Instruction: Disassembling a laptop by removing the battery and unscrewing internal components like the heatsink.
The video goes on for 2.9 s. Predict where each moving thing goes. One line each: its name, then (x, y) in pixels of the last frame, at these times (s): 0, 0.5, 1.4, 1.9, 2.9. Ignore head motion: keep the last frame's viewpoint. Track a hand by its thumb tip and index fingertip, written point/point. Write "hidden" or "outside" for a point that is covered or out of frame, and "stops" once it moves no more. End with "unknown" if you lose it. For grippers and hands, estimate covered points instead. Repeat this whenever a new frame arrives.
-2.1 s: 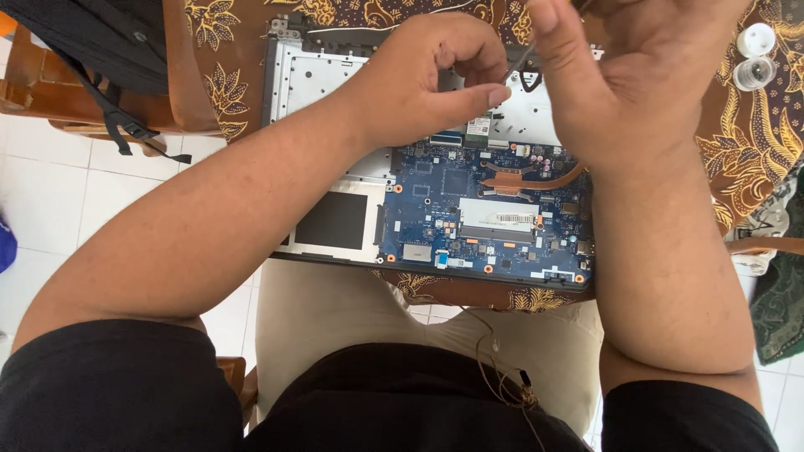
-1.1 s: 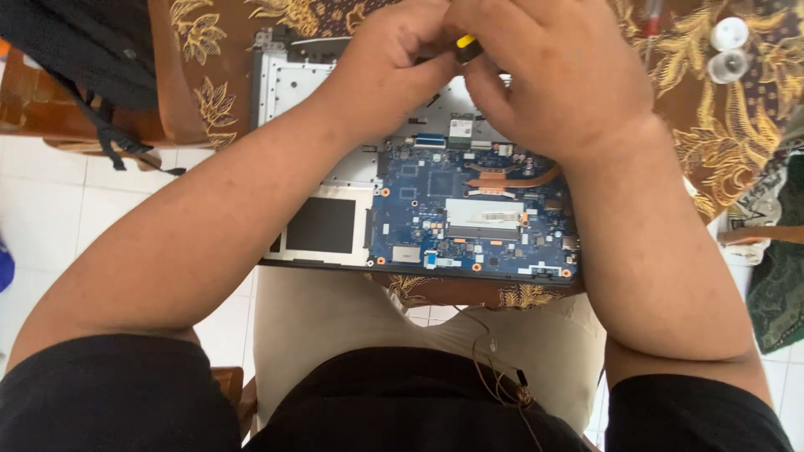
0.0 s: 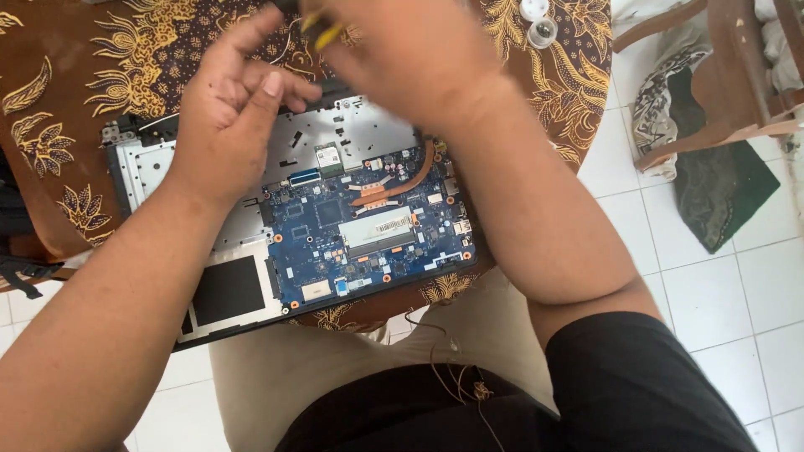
yellow and black screwdriver: (322, 30) (382, 78) (471, 149) (459, 205) (456, 205)
left hand: (282, 76)/(276, 17) (299, 92)/(311, 73) (321, 105)/(322, 120) (337, 133)/(313, 148) (332, 146)/(328, 147)
right hand: (330, 40)/(323, 14) (530, 16)/outside (460, 153)/(458, 143) (433, 184)/(426, 177) (431, 186)/(425, 181)

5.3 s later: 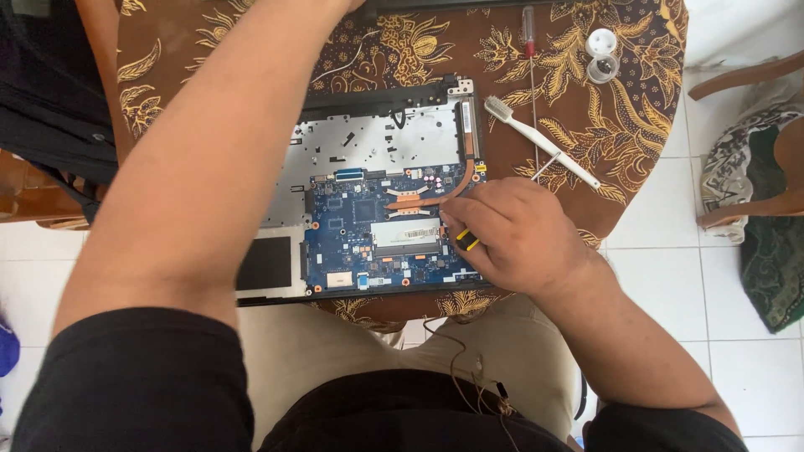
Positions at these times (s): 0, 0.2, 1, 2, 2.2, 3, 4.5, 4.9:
yellow and black screwdriver: (469, 239) (469, 240) (475, 235) (483, 238) (492, 239) (510, 114) (407, 139) (407, 152)
right hand: (454, 220)/(445, 208) (460, 220)/(448, 212) (454, 214)/(454, 207) (462, 212)/(460, 208) (475, 209)/(474, 209) (490, 125)/(542, 56) (408, 152)/(426, 104) (409, 146)/(434, 119)

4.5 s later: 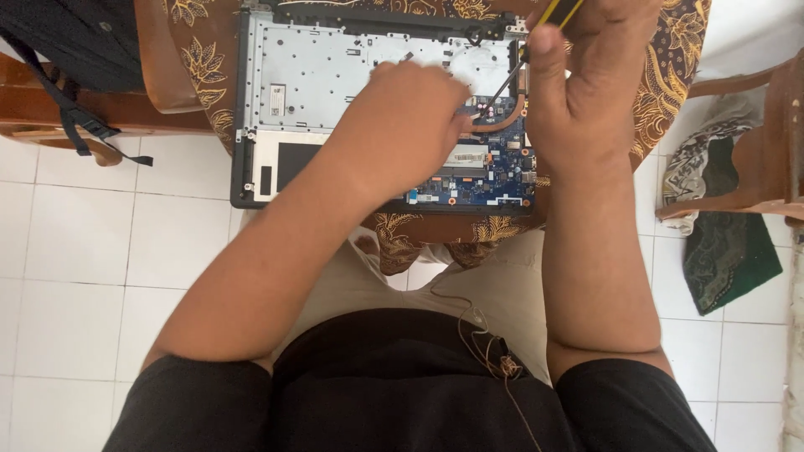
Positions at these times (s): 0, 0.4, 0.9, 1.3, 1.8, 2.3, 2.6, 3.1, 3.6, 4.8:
yellow and black screwdriver: (543, 25) (542, 37) (527, 46) (565, 20) (562, 30) (539, 30) (543, 37) (570, 59) (567, 61) (559, 68)
left hand: (466, 116)/(443, 131) (521, 80)/(483, 100) (511, 82)/(482, 86) (515, 91)/(486, 97) (512, 110)/(505, 90) (509, 105)/(486, 97) (501, 98)/(473, 98) (511, 113)/(489, 126) (514, 116)/(486, 126) (505, 124)/(477, 125)
right hand: (548, 34)/outside (555, 26)/(574, 8) outside/(548, 0) (546, 4)/outside (558, 11)/outside (542, 27)/(560, 2) (524, 44)/(537, 8) (543, 72)/(607, 10) (539, 75)/(597, 13) (566, 49)/(601, 41)

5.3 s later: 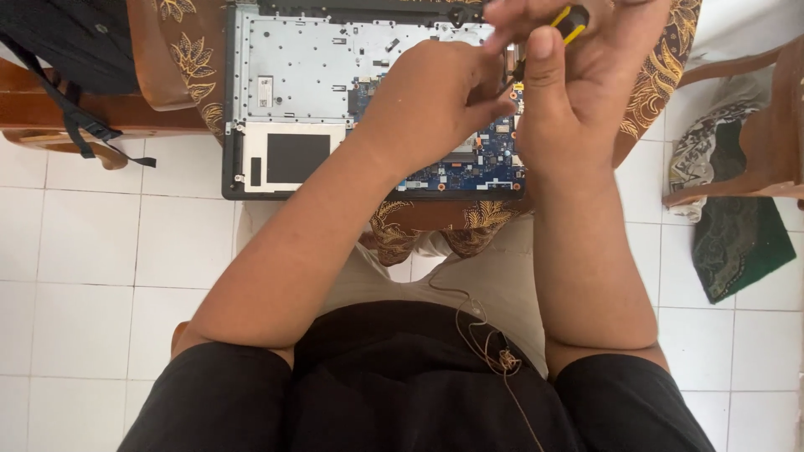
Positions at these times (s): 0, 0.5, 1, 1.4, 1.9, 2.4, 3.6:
yellow and black screwdriver: (560, 33) (539, 33) (505, 28) (465, 35) (466, 35) (472, 37) (461, 34)
left hand: (506, 104)/(472, 110) (506, 104)/(468, 108) (471, 96)/(459, 102) (448, 103)/(435, 110) (447, 101)/(433, 113) (450, 105)/(442, 112) (445, 96)/(425, 118)
right hand: (547, 29)/outside (526, 38)/outside (503, 46)/outside (462, 55)/outside (462, 53)/outside (457, 52)/(481, 1) (473, 21)/outside

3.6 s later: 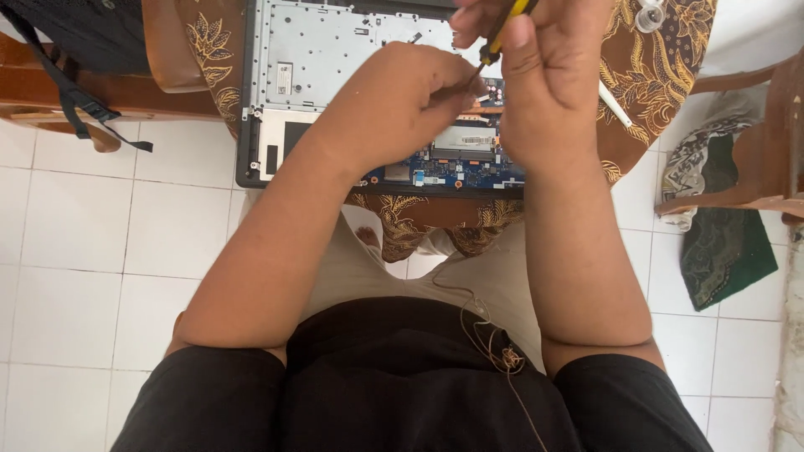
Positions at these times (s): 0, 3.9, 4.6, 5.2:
yellow and black screwdriver: (505, 30) (492, 17) (655, 19) (803, 32)
copper pipe heatsink: (490, 109) (490, 109) (513, 107) (517, 102)
left hand: (473, 93)/(451, 114) (461, 65)/(456, 77) (474, 119)/(454, 120) (469, 114)/(462, 114)
right hand: (519, 18)/outside outside/(481, 2) outside (783, 24)/outside

